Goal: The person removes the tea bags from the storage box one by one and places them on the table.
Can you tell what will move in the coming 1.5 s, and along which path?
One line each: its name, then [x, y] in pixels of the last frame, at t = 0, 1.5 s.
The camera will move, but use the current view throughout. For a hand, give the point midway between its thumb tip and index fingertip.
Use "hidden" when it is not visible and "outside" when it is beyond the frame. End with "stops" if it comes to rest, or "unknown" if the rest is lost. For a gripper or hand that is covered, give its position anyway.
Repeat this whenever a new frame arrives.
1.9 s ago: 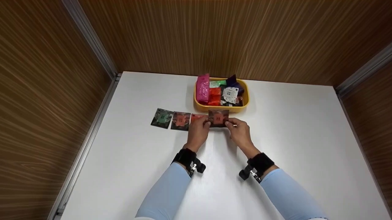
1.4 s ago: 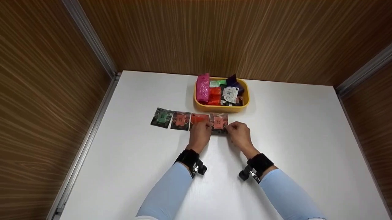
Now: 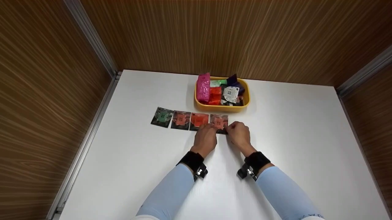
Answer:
left hand: [219, 131] [220, 104]
right hand: [230, 127] [225, 99]

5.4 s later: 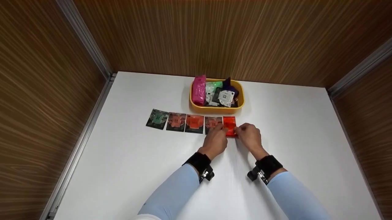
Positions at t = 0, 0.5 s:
left hand: [229, 132] [207, 103]
right hand: [240, 128] [227, 105]

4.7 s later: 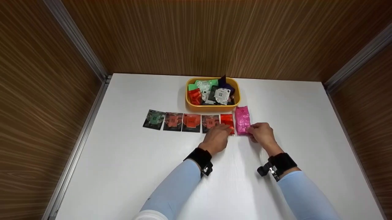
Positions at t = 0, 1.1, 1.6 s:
left hand: [233, 131] [219, 106] [216, 98]
right hand: [252, 127] [243, 103] [229, 91]

